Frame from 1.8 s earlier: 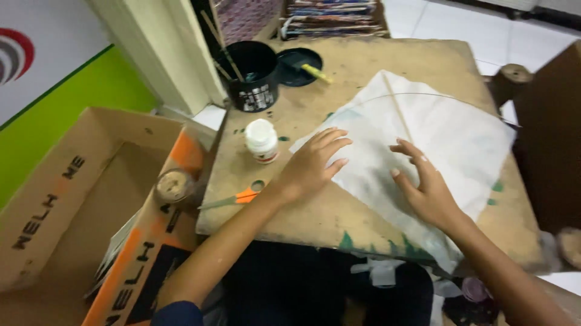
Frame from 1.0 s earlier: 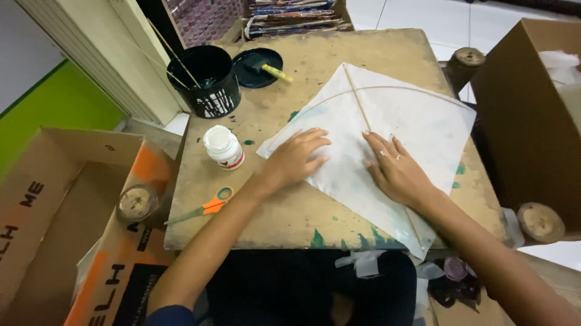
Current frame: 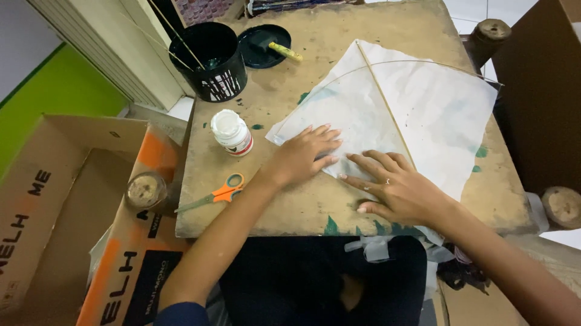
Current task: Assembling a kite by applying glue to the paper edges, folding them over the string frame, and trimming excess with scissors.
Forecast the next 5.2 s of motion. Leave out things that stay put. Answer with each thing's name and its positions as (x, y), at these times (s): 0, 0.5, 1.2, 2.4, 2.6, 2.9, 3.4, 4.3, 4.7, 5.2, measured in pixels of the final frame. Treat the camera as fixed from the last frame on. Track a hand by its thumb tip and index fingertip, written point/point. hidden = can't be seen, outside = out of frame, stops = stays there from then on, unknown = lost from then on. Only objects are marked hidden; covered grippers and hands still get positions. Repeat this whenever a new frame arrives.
white paper kite with bamboo frame: (390, 120) (390, 119) (388, 120) (392, 122) (396, 119) (395, 112) (393, 109) (391, 109) (392, 110) (400, 101)
left hand: (338, 159)/(341, 144) (334, 157)/(341, 142) (334, 159)/(339, 144) (335, 154)/(341, 141) (346, 154)/(356, 140) (371, 167)/(379, 151) (365, 161)/(374, 146) (360, 154)/(365, 138) (364, 148)/(368, 136) (309, 126)/(319, 108)
right hand: (356, 210)/(345, 177) (369, 214)/(354, 176) (386, 224)/(374, 201) (403, 197)/(386, 175) (413, 185)/(393, 167) (398, 196)/(383, 169) (405, 211)/(386, 181) (405, 210)/(390, 178) (416, 197)/(406, 164) (354, 155)/(345, 118)

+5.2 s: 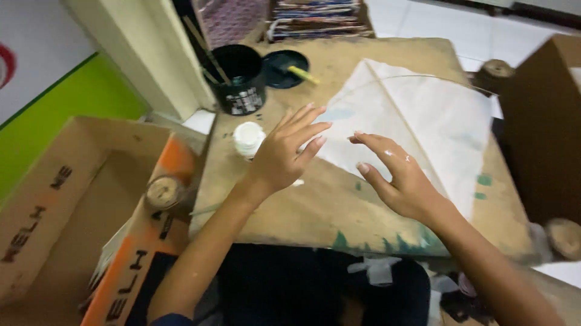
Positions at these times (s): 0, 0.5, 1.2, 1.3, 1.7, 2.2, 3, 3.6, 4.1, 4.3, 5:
white paper kite with bamboo frame: (410, 136) (410, 136) (410, 136) (410, 136) (410, 136) (410, 136) (410, 136) (410, 136) (410, 136) (387, 135) (388, 130)
white glue jar with red label: (250, 141) (244, 137) (259, 132) (268, 135) (305, 139) (306, 147) (302, 143) (277, 134) (289, 146) stops
left hand: (323, 139)/(332, 125) (248, 150)/(239, 121) (263, 147)/(258, 115) (271, 150)/(270, 118) (305, 157)/(309, 127) (306, 163)/(315, 139) (302, 163)/(308, 134) (286, 149)/(267, 101) (335, 154)/(338, 138) (336, 162)/(339, 137) (387, 197)/(394, 178)
right hand: (362, 168)/(356, 134) (264, 155)/(258, 127) (291, 161)/(279, 131) (305, 166)/(293, 136) (328, 173)/(316, 147) (321, 183)/(316, 163) (325, 177)/(318, 157) (338, 169)/(330, 137) (430, 180)/(425, 152) (435, 208)/(421, 184) (412, 223)/(399, 196)

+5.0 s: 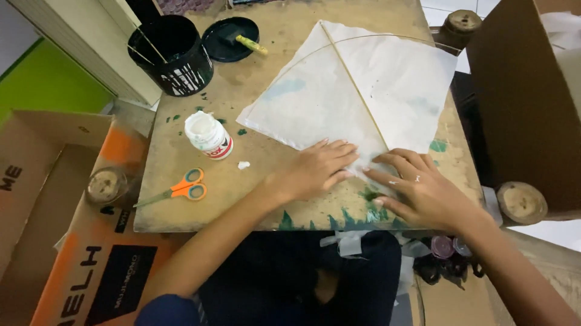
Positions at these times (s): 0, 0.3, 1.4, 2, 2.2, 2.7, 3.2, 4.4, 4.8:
left hand: (350, 173)/(358, 153) (345, 171)/(352, 154) (340, 172)/(347, 154) (342, 169)/(346, 153) (343, 170)/(346, 153) (344, 171)/(346, 157) (343, 175)/(346, 157) (343, 165)/(348, 155) (344, 166)/(346, 151)
right hand: (376, 199)/(363, 171) (372, 205)/(359, 174) (403, 210)/(387, 187) (393, 211)/(375, 182) (418, 221)/(401, 194) (388, 221)/(373, 183) (429, 233)/(413, 210) (416, 195)/(409, 179) (406, 195)/(406, 175)

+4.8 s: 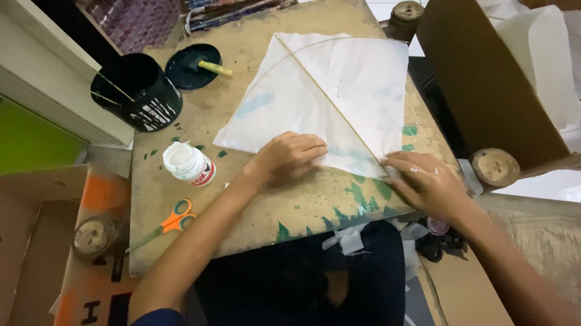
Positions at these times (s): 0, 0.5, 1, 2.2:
left hand: (325, 166)/(324, 151) (324, 157)/(325, 151) (322, 154)/(328, 146) (347, 163)/(343, 132)
right hand: (389, 180)/(385, 162) (387, 189)/(385, 160) (391, 181)/(385, 160) (369, 173)/(374, 137)

